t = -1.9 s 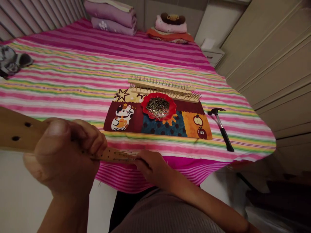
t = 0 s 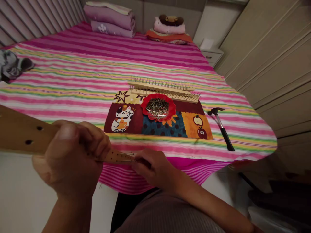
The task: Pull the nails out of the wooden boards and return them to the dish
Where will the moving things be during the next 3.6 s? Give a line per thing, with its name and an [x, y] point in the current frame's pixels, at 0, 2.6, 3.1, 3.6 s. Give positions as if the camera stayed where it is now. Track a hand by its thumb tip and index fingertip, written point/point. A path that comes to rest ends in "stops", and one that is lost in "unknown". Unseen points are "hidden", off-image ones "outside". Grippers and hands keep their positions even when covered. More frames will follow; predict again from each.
wooden board with holes: [41, 137] [49, 137] [52, 138] [55, 138]
small bunch of metal nails: [128, 155] [129, 155] [129, 154] [136, 153]
left hand: [81, 130]/[85, 145] [88, 127]/[86, 142] unknown
right hand: [139, 163]/[136, 165] [137, 156]/[135, 164] [137, 157]/[136, 163] [143, 151]/[142, 159]

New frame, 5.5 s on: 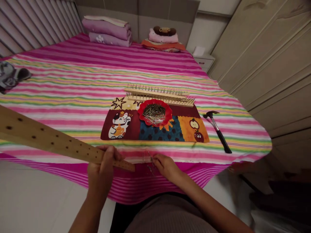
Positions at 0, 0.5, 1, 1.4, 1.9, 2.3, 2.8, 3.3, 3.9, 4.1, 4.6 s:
wooden board with holes: [66, 145] [105, 122] [107, 121] [104, 129] stops
small bunch of metal nails: [150, 162] [152, 165] [154, 168] [155, 169] [153, 169] [151, 170] [152, 169] [153, 166] [158, 120] [156, 116] hidden
left hand: [112, 145]/[111, 151] [110, 125]/[105, 124] [120, 151]/[118, 148] [133, 169]/[133, 165] stops
right hand: [154, 160]/[152, 162] [150, 158]/[150, 156] [164, 166]/[159, 161] [162, 171]/[157, 167] [153, 176]/[153, 170] [154, 179]/[150, 166] [154, 172]/[152, 170] [154, 169]/[155, 171] [157, 119]/[159, 123] [157, 114]/[158, 114] [156, 175]/[153, 175]

